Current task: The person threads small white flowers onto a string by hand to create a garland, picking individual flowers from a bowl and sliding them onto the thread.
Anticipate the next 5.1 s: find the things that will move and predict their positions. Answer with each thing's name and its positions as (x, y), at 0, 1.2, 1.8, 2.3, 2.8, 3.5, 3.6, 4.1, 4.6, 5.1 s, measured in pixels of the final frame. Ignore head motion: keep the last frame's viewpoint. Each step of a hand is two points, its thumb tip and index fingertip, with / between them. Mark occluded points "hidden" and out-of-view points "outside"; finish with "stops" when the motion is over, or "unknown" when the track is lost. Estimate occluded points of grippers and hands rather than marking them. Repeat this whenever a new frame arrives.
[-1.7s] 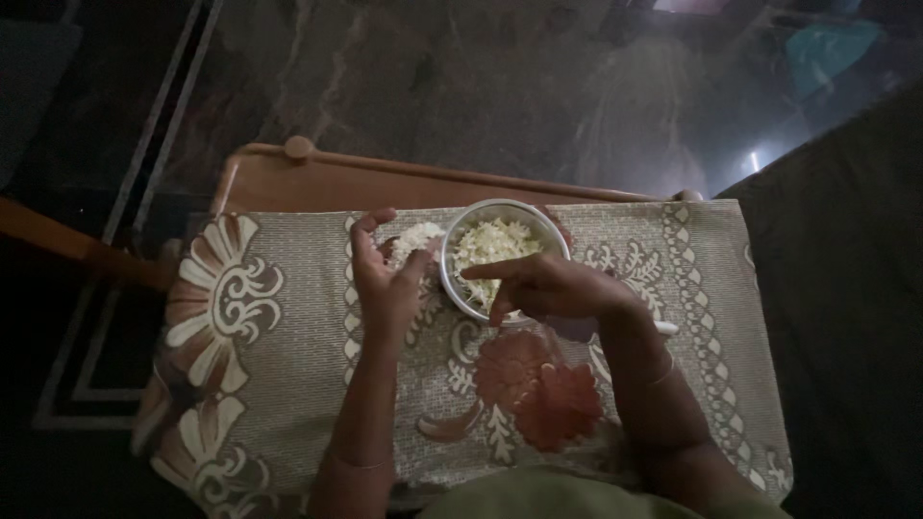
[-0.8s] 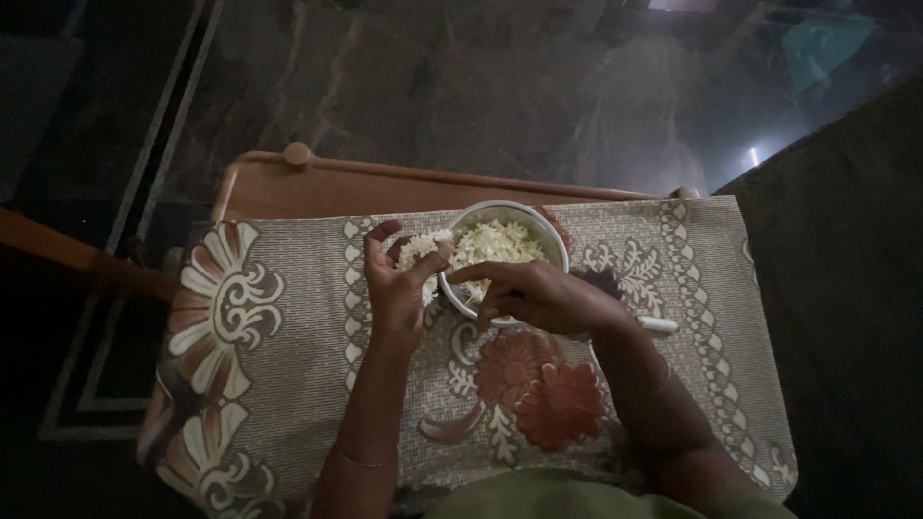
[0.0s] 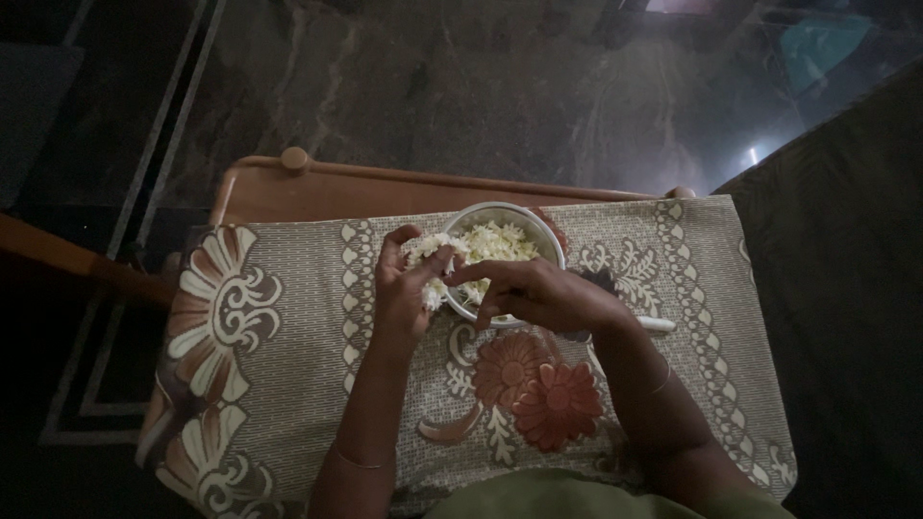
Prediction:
white flower garland: (430, 258) (434, 266) (434, 273) (430, 273) (430, 270) (415, 258) (417, 258) (423, 261) (401, 262) (408, 259)
left hand: (442, 249)/(421, 229) (453, 260)/(427, 228) (449, 255)/(435, 224) (449, 257)/(431, 224) (455, 268)/(430, 223) (434, 254)/(390, 205) (431, 252)/(394, 203) (447, 259)/(412, 212) (411, 245)/(384, 202) (419, 245)/(393, 212)
right hand: (486, 299)/(453, 275) (486, 298)/(450, 265) (482, 287)/(450, 249) (485, 286)/(452, 243) (485, 285)/(454, 241) (474, 261)/(443, 232) (482, 268)/(445, 229) (487, 232)/(470, 208) (556, 186)/(552, 191) (791, 186)/(823, 173)

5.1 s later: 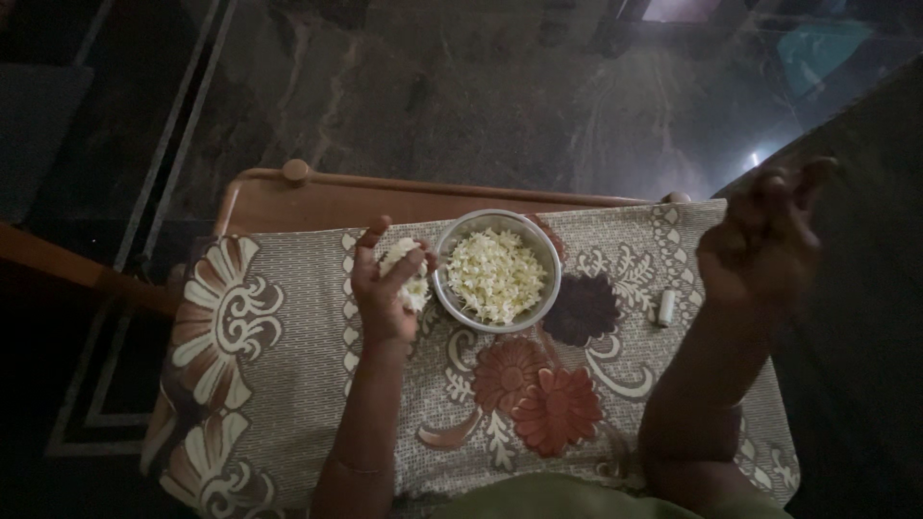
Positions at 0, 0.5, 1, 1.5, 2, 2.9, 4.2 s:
white flower garland: (405, 268) (420, 265) (416, 266) (412, 286) (447, 313) (433, 294) (440, 307)
left hand: (416, 254)/(391, 222) (439, 259)/(409, 224) (431, 255)/(400, 224) (415, 281)/(398, 241) (455, 308)/(448, 269) (450, 291)/(426, 262) (465, 306)/(465, 298)
right hand: (782, 192)/(813, 178) (806, 196)/(841, 183) (809, 178)/(826, 161) (776, 166)/(779, 164) (732, 235)/(741, 215) (466, 287)/(459, 284) (476, 296)/(490, 289)

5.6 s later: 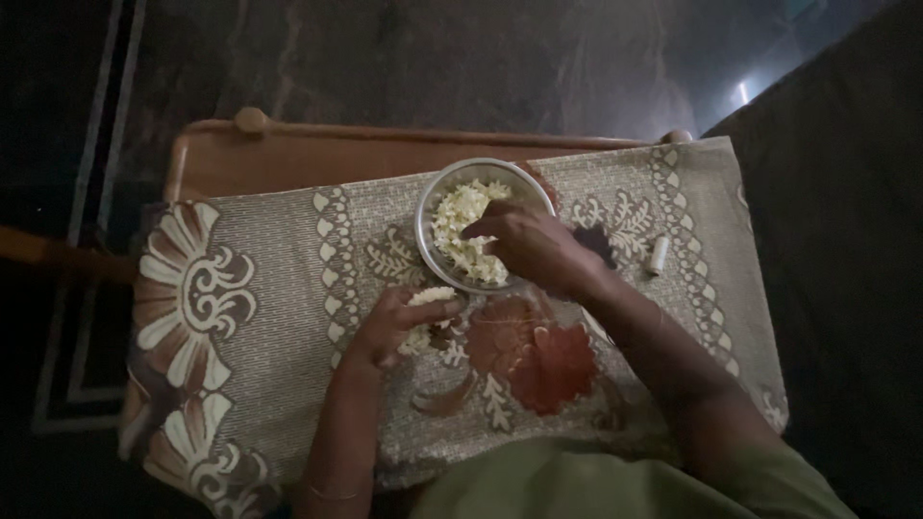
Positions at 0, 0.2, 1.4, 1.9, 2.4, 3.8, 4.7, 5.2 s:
white flower garland: (427, 310) (421, 305) (408, 296) (404, 294) (403, 295) (413, 298) (399, 296) (398, 286)
left hand: (452, 305)/(455, 306) (445, 299)/(446, 302) (428, 286)/(436, 286) (424, 283)/(431, 281) (422, 282)/(427, 279) (437, 287)/(441, 290) (416, 281)/(421, 282) (410, 272)/(415, 273)
right hand: (479, 247)/(463, 237) (478, 249)/(470, 242) (439, 278)/(441, 267) (458, 266)/(471, 262) (473, 240)/(466, 236) (446, 280)/(447, 254) (467, 252)/(466, 250) (452, 265)/(452, 256)

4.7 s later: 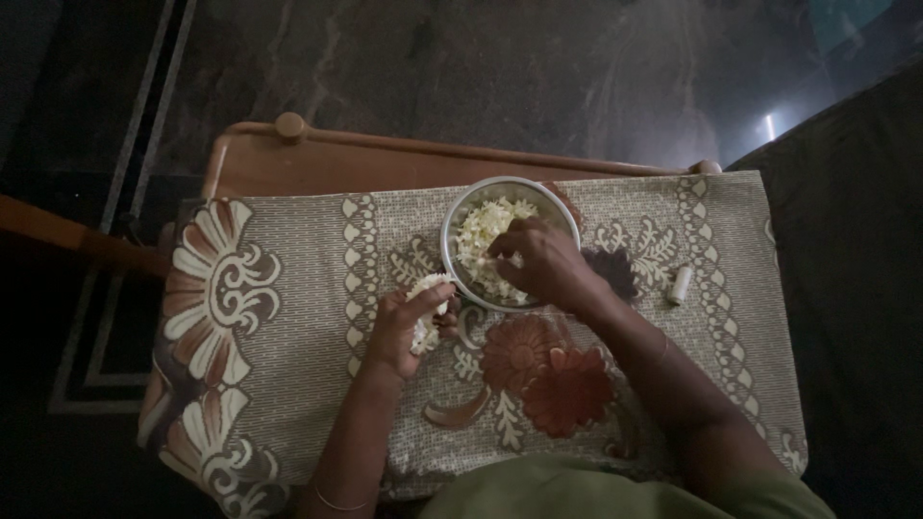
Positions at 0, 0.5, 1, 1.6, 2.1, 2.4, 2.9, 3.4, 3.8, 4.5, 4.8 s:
left hand: (445, 291)/(449, 291) (439, 282)/(443, 282) (434, 279)/(441, 274) (444, 290)/(450, 286) (453, 307)/(459, 302) (464, 320)/(462, 311) (444, 296)/(444, 292) (451, 295)/(450, 293) (451, 295)/(453, 292) (448, 296)/(452, 289) (442, 280)/(446, 277)
right hand: (495, 265)/(494, 263) (481, 277)/(481, 268) (467, 276)/(461, 273) (464, 293)/(472, 305) (468, 301)/(475, 312) (473, 316)/(479, 323) (466, 302)/(452, 265) (490, 280)/(486, 276) (566, 202)/(564, 189) (490, 266)/(488, 258) (476, 284)/(472, 277)

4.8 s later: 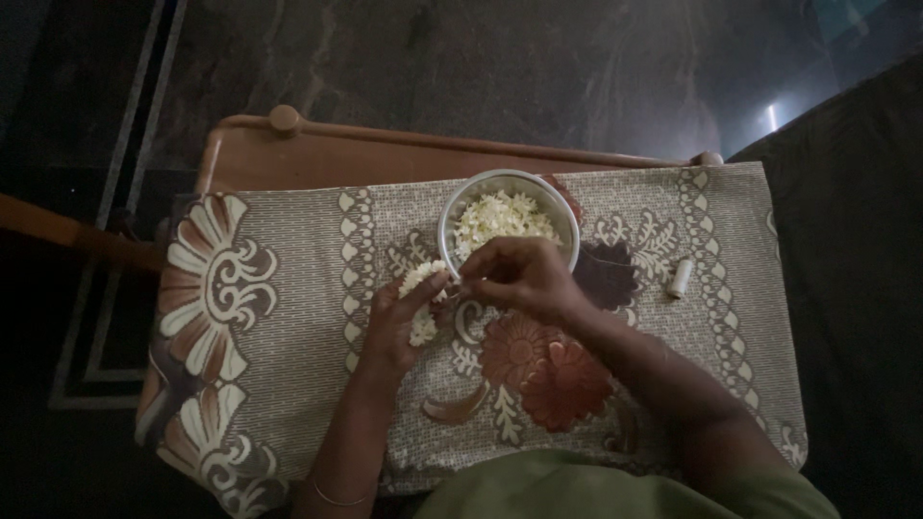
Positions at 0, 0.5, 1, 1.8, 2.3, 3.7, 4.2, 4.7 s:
white flower garland: (423, 291) (421, 290) (422, 291) (424, 289) (414, 288) (460, 319) (449, 327) (433, 304)
left hand: (439, 277)/(443, 273) (436, 276)/(444, 271) (436, 281)/(438, 273) (435, 278)/(445, 279) (425, 275)/(436, 272) (474, 330)/(476, 326) (465, 341)/(465, 343) (450, 295)/(454, 299)
right hand: (474, 281)/(469, 274) (469, 260)/(464, 250) (463, 280)/(456, 266) (461, 281)/(455, 273) (459, 293)/(439, 276) (592, 222)/(595, 216) (666, 193)/(677, 196) (500, 263)/(504, 260)

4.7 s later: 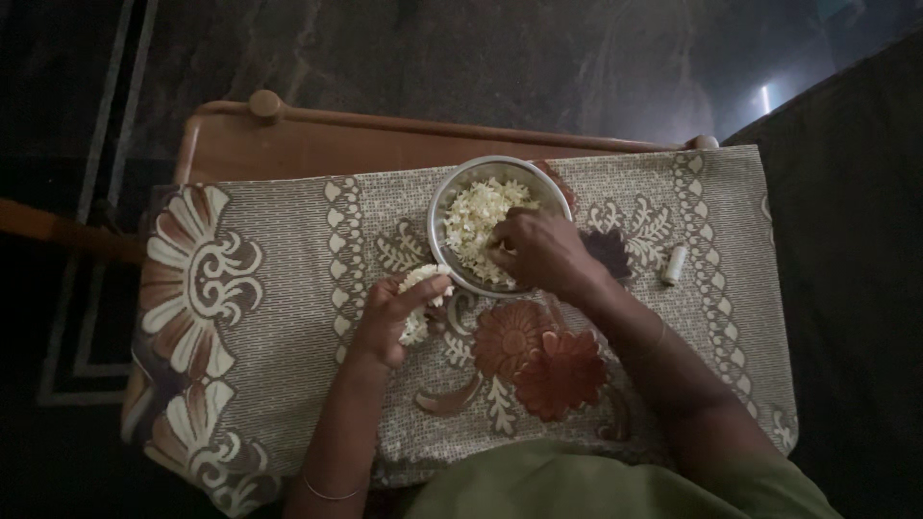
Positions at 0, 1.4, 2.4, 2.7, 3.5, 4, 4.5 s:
white flower garland: (423, 294) (418, 288) (415, 295) (402, 229) outside (605, 211) (504, 214)
left hand: (440, 285)/(444, 289) (438, 279)/(442, 280) (440, 294)/(444, 288) (433, 225)/(434, 206) outside (650, 223)/(654, 189) (538, 225)/(539, 216)
right hand: (491, 251)/(495, 248) (469, 282)/(459, 273) (452, 282)/(470, 244) (448, 408)/(440, 408) (433, 515)/outside (510, 418)/(490, 391) (553, 288)/(515, 203)

